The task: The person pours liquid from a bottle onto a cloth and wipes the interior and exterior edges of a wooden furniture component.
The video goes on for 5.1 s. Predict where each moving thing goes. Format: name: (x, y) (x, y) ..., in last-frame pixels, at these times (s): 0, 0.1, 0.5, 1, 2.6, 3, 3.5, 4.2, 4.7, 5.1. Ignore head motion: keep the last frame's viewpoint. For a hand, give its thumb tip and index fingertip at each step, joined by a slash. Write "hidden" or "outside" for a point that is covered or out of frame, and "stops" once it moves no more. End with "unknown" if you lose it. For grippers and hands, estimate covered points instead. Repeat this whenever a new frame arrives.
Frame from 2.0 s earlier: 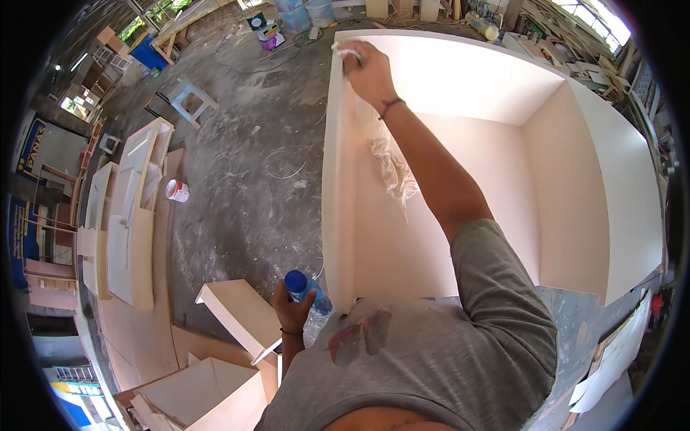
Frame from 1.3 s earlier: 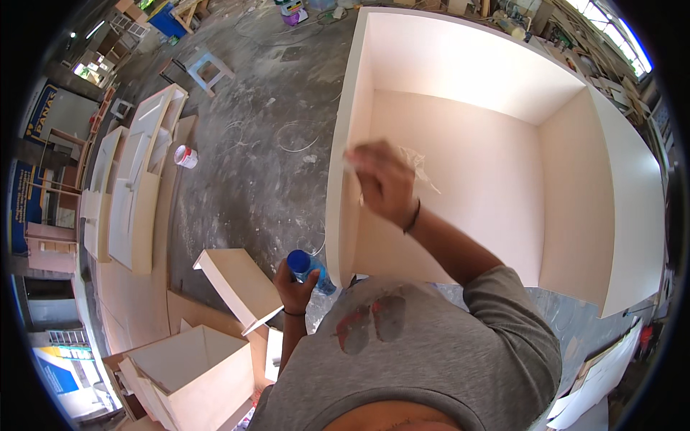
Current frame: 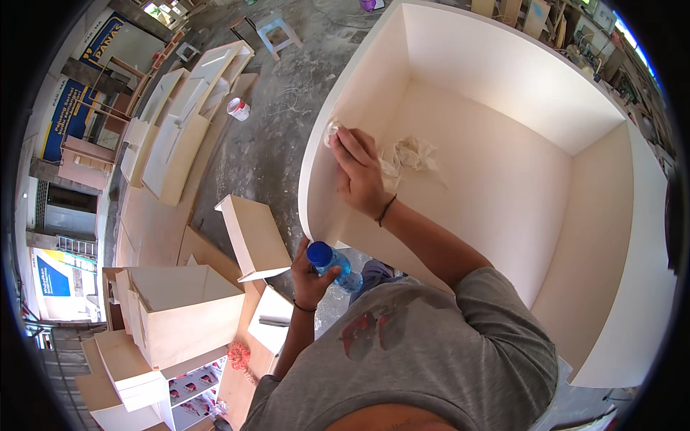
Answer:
blue-capped plastic bottle: (333, 265) (333, 265) (334, 265) (328, 271) (316, 287) (307, 279) (315, 279) (308, 285) (295, 285) (295, 276)
off-white cloth rag: (394, 162) (402, 157) (404, 156) (367, 173) (382, 181) (372, 199) (356, 149) (365, 183) (362, 169) (401, 58)
left hand: (340, 267)/(327, 252) (340, 267)/(327, 251) (339, 266)/(326, 249) (329, 275)/(323, 257) (323, 292)/(314, 277) (315, 284)/(309, 264) (323, 287)/(321, 262) (315, 291)/(308, 269) (304, 288)/(294, 272) (303, 278)/(293, 264)
right hand: (346, 152)/(334, 123) (350, 139)/(337, 110) (347, 134)/(345, 101) (311, 211)/(301, 179) (322, 183)/(319, 147) (317, 228)/(330, 190) (346, 166)/(340, 136) (354, 140)/(353, 136) (370, 196)/(365, 195) (418, 66)/(400, 54)

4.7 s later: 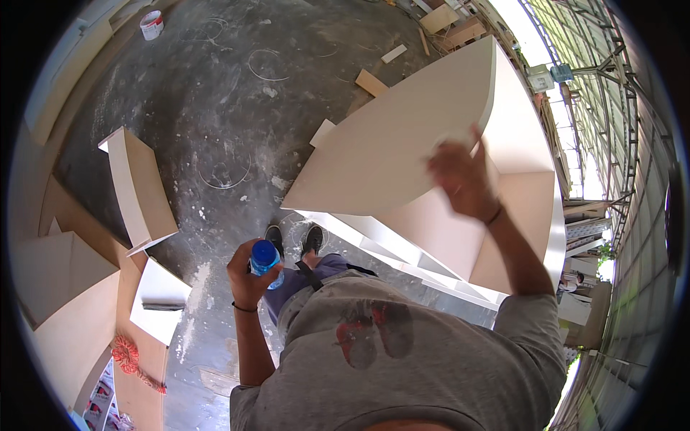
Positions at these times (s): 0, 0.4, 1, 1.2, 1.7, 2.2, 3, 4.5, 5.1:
blue-capped plastic bottle: (265, 262) (266, 250) (275, 256) (279, 244) (276, 247) (282, 187) (235, 130) (230, 122) (244, 123)
off-white cloth rag: (442, 145) (487, 80) (483, 37) (478, 65) (475, 61) (477, 75) (488, 101) (495, 76) (493, 73)
left hand: (281, 264)/(262, 244) (280, 252)/(260, 232) (292, 263)/(275, 244) (293, 251)/(277, 231) (289, 250)/(273, 232) (293, 194)/(282, 171) (243, 137)/(241, 122) (237, 131)/(237, 115) (248, 133)/(255, 114)
right hand: (440, 171)/(437, 169) (496, 94)/(490, 78) (492, 39)/(484, 41) (490, 68)/(481, 69) (483, 69)/(486, 50) (482, 86)/(490, 76) (489, 95)/(494, 105) (494, 78)/(500, 92) (493, 75)/(497, 84)

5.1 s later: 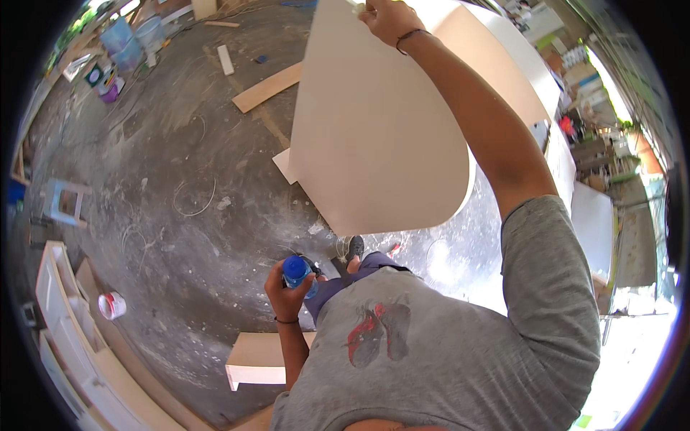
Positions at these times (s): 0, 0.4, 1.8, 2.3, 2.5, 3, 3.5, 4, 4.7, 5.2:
blue-capped plastic bottle: (300, 276) (305, 271) (382, 256) (389, 248) stops
off-white cloth rag: (359, 10) (465, 169) (371, 157) (418, 115) (405, 111) (395, 82) (392, 82) (391, 79) (406, 99) (398, 85)
left hand: (311, 275)/(292, 263) (316, 271)/(298, 258) (390, 247)/(359, 251) (402, 238)/(369, 243) (405, 236)/(374, 239) (401, 235)/(373, 237) (401, 239)/(372, 242) stops
right hand: (363, 13)/(372, 13) (463, 166)/(466, 163) (374, 146)/(370, 143) (419, 132)/(414, 127) (413, 124)/(408, 119) (400, 101)/(397, 95) (396, 95)/(393, 89) (396, 97)/(393, 92) (410, 110)/(406, 106) (403, 106)/(398, 103)

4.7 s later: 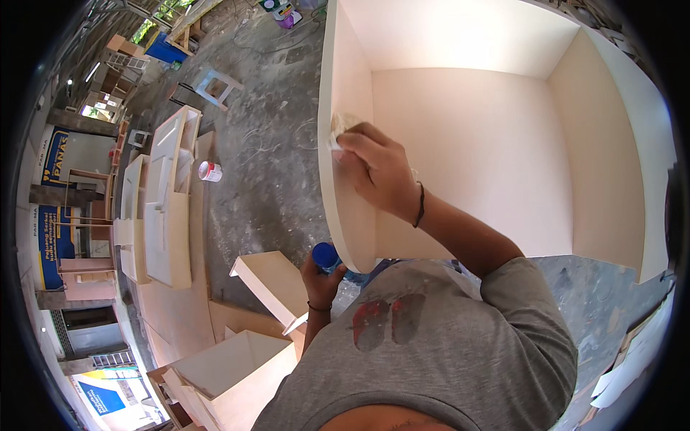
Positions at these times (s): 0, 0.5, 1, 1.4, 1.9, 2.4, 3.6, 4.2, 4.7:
blue-capped plastic bottle: (332, 261) (337, 264) (344, 276) (337, 281) (324, 315) (342, 310) (455, 311) (476, 272) (460, 268)
off-white cloth rag: (345, 129) (350, 111) (379, 132) (376, 202) (407, 225) (415, 308) (474, 291) (526, 272) (497, 262)
left hand: (348, 262)/(331, 246) (349, 265)/(331, 249) (352, 280)/(334, 263) (345, 287)/(329, 267) (329, 317)/(319, 299) (353, 319)/(343, 294) (465, 320)/(463, 282) (494, 298)/(481, 264) (479, 285)/(460, 257)
right hand: (347, 142)/(338, 136) (347, 136)/(338, 131) (321, 141)/(311, 133) (330, 223)/(328, 200) (384, 246)/(381, 231) (429, 304)/(425, 294) (482, 290)/(482, 273) (531, 277)/(532, 265) (507, 260)/(500, 241)

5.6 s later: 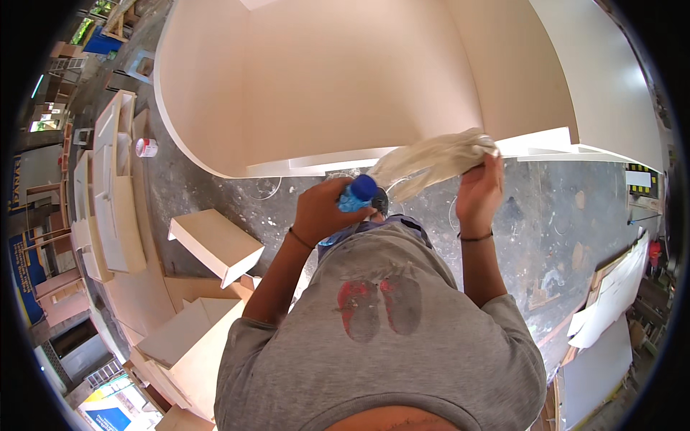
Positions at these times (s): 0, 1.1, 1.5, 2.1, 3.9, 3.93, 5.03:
blue-capped plastic bottle: (347, 207) (270, 251) (256, 251) (244, 250) (244, 256) (245, 256) (239, 259)
off-white cloth rag: (433, 158) (310, 140) (287, 176) (247, 169) (289, 176) (290, 176) (274, 176)
left hand: (371, 212)/(354, 185) (285, 252)/(267, 238) (270, 253)/(253, 239) (259, 255)/(243, 237) (258, 261)/(242, 242) (259, 261)/(242, 241) (252, 263)/(235, 245)
right hand: (485, 152)/(475, 135) (266, 148)/(259, 133) (268, 190)/(266, 182) (254, 172)/(251, 164) (260, 177)/(256, 169) (259, 178)/(256, 171) (258, 192)/(257, 174)

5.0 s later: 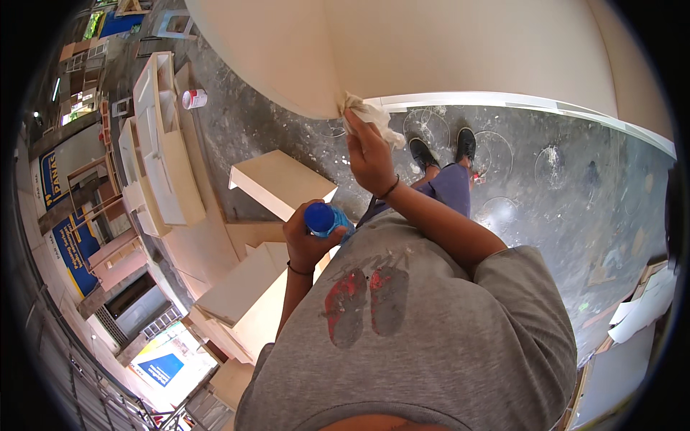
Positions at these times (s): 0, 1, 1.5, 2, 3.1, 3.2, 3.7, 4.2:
blue-capped plastic bottle: (328, 222) (330, 229) (329, 226) (335, 223) (335, 212) stops
off-white cloth rag: (372, 116) (375, 110) (377, 109) (377, 109) (378, 108) (375, 112) (377, 116) (361, 132)
left hand: (346, 227)/(322, 204) (346, 236)/(323, 213) (346, 233)/(324, 210) (352, 232)/(328, 207) (355, 222)/(331, 195) (358, 223)/(333, 196) (358, 218)/(333, 192) (351, 218)/(327, 195)
right hand: (351, 136)/(348, 114) (355, 138)/(344, 109) (356, 126)/(347, 85) (360, 141)/(347, 101) (359, 131)/(348, 91) (362, 146)/(347, 104) (376, 154)/(361, 121) (378, 132)/(361, 111)

